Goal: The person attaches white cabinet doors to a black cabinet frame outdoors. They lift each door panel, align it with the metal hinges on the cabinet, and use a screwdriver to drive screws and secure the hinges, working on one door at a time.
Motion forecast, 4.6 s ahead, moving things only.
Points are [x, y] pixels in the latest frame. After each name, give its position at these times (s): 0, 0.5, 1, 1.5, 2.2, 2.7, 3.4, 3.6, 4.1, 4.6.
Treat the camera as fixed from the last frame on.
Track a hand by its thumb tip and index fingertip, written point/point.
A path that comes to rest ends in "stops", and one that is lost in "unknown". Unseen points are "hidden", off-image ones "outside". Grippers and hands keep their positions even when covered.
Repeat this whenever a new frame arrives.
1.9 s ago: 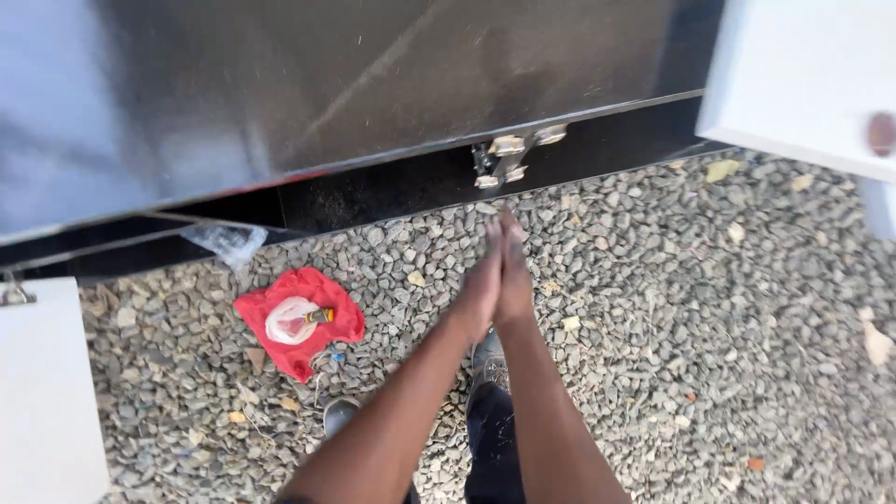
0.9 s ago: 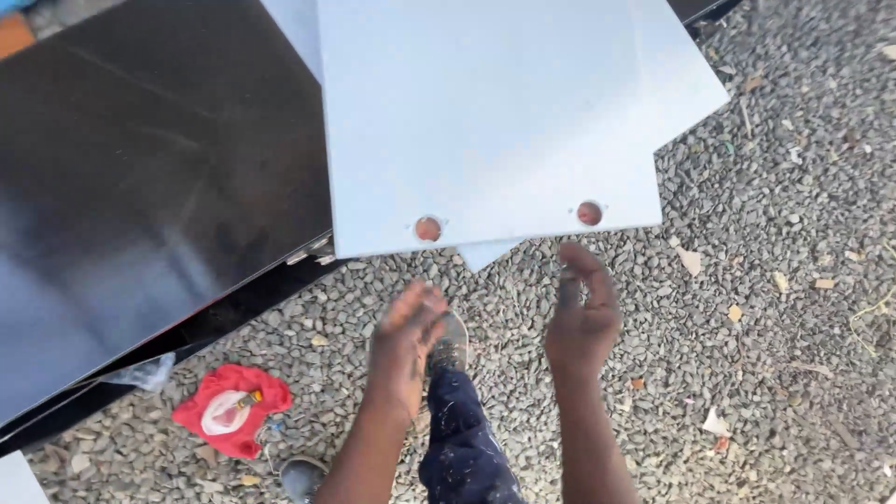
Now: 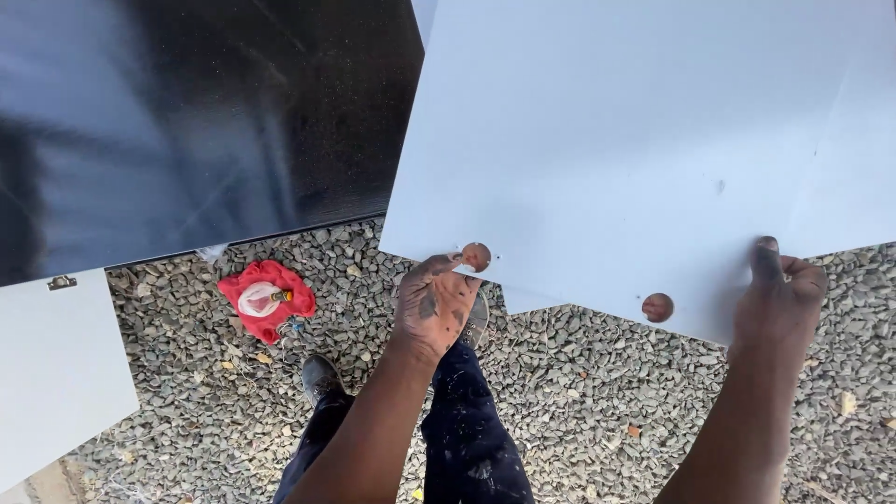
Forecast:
white cabinet door panel: [623, 140] [566, 127] [469, 136] [219, 159] [206, 154] [220, 152] stops
white cabinet door panel: [854, 161] [854, 161] [854, 161] [854, 161] [854, 161] [666, 109] [769, 48] [841, 3] hidden outside
left hand: [449, 260]/[459, 260] [453, 266]/[425, 278] [308, 314]/[292, 300] [139, 341]/[165, 330] [242, 316]/[249, 302] [546, 255]/[543, 227] [626, 232]/[623, 180] [703, 206]/[696, 135] unknown
right hand: [769, 240]/[773, 266] [618, 268]/[599, 272] [537, 245]/[531, 234] [211, 294]/[218, 290] [300, 295]/[301, 288] [631, 276]/[620, 257] [757, 298]/[893, 279] [786, 248]/outside outside outside

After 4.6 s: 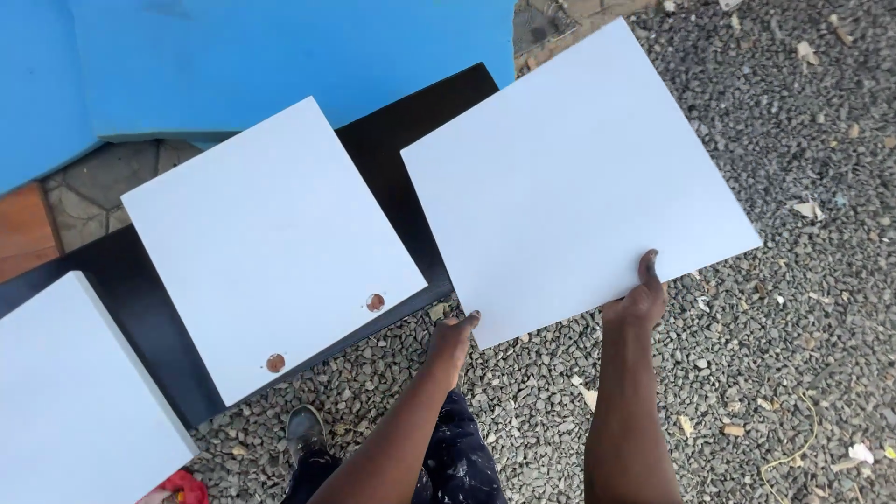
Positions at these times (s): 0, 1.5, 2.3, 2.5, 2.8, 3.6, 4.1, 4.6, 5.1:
white cabinet door panel: [581, 189] [430, 333] stops
white cabinet door panel: [273, 249] [278, 245] [120, 163] outside [70, 195] outside outside outside outside
left hand: [475, 315]/[457, 322] [200, 366]/[193, 390] outside outside outside outside outside outside outside
right hand: [649, 251]/[644, 259] [387, 273]/[418, 264] [29, 190]/outside outside outside outside outside outside outside

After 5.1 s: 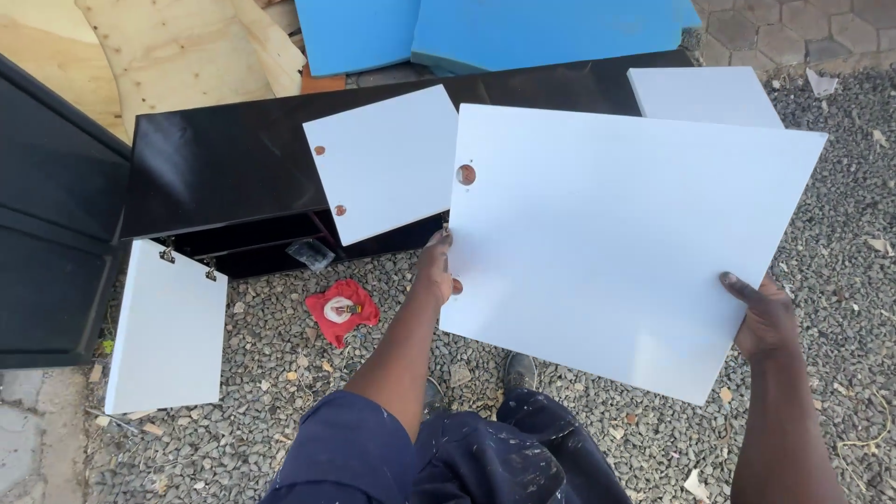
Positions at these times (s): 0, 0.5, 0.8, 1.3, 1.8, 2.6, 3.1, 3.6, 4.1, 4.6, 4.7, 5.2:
white cabinet door panel: [385, 161] [385, 161] [385, 161] [385, 161] [385, 161] [385, 161] [391, 143] [390, 151] stops
white cabinet door panel: [616, 238] [592, 236] [598, 251] [569, 342] [507, 316] [420, 266] [426, 247] [401, 248] [389, 221] [386, 214] [384, 212] [379, 204]
left hand: [449, 233]/[455, 229] [427, 229]/[431, 225] [427, 233]/[431, 228] [522, 278]/[513, 302] [521, 346]/[504, 329] [391, 231]/[391, 235] [367, 195]/[370, 201] [372, 243]/[391, 251] [346, 214]/[344, 234] [351, 211]/[342, 231] [347, 209]/[337, 230] [352, 210]/[336, 216]
right hand: [727, 278]/[732, 255] [688, 294]/[708, 291] [724, 297]/[724, 287] [576, 366]/[589, 347] [543, 360]/[547, 342] [409, 278]/[424, 287] [415, 260]/[427, 266] [408, 243]/[418, 251] [396, 218]/[403, 226] [392, 204]/[397, 212] [389, 201]/[393, 208] [389, 202]/[393, 202]

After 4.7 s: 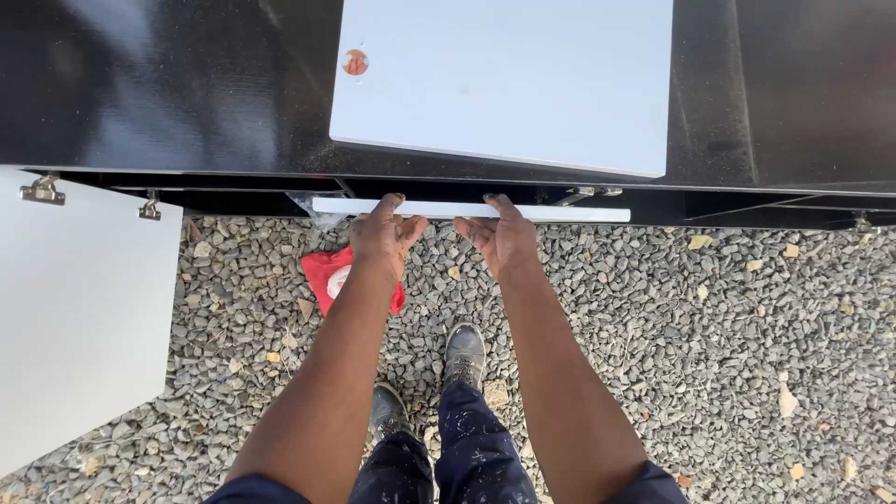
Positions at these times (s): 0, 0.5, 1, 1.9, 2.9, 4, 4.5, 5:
white cabinet door panel: [469, 210] [466, 198] [460, 195] [458, 177] [450, 170] [460, 179] [441, 157] [433, 167]
left hand: [403, 195]/[371, 214] [414, 203]/[374, 193] [467, 216]/[460, 207] [485, 220]/[485, 217] [458, 222]/[450, 210] [452, 222]/[459, 227] [452, 226]/[458, 227] [453, 214]/[457, 211]
right hand: [488, 196]/[485, 202] [491, 203]/[496, 200] [535, 225]/[529, 217] [594, 194]/[604, 179] [589, 217]/[580, 200] [622, 199]/[623, 173] [573, 266]/[556, 254] [525, 214]/[540, 210]

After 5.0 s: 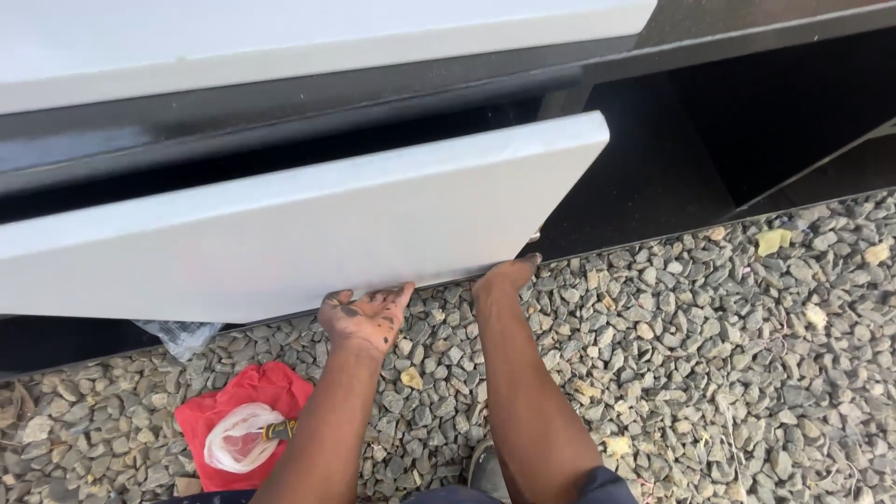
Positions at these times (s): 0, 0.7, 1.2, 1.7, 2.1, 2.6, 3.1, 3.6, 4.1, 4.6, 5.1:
white cabinet door panel: [315, 231] [301, 237] [294, 218] [324, 226] [320, 223] [296, 228] [244, 263] [173, 330] [173, 372] [159, 374] [338, 366]
left hand: [347, 291]/[370, 287] [320, 292]/[374, 296] [344, 281]/[398, 287] [383, 262]/[426, 273] [378, 263]/[420, 272] [359, 273]/[366, 291] [24, 287]/outside outside outside outside outside/[125, 494]
right hand: [484, 268]/[509, 258] [566, 191]/[567, 147] [517, 212]/[533, 161] [513, 227]/[537, 174] [520, 231]/[546, 177] [481, 227]/[551, 204] [449, 133]/[505, 139] [414, 132]/[507, 167] [318, 152]/[481, 137] [294, 191]/[398, 171] [358, 244]/[483, 194]

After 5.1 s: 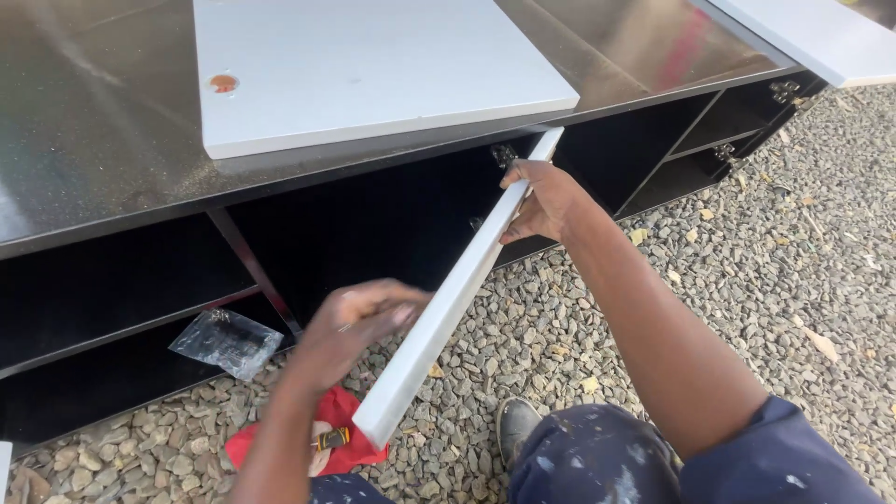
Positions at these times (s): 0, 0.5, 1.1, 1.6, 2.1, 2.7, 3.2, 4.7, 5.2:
white cabinet door panel: [462, 280] [498, 303] [532, 314] [540, 308] [543, 303] [573, 301] [579, 306] [569, 319] [575, 317]
left hand: [409, 311]/[430, 301] [495, 203]/[517, 175] [486, 207]/[507, 172] [494, 215]/[517, 183] [498, 223]/[515, 183] [527, 229]/[540, 194] [519, 198]/[525, 203] [473, 247]/[486, 260] [482, 240]/[493, 265]
right hand: [501, 187]/[523, 178] [521, 195]/[514, 194] [551, 206]/[542, 204] [548, 200]/[538, 198] [546, 200]/[536, 198] [557, 203]/[547, 199] [567, 214]/[549, 202] [551, 184]/[588, 173] [545, 179]/[587, 180]

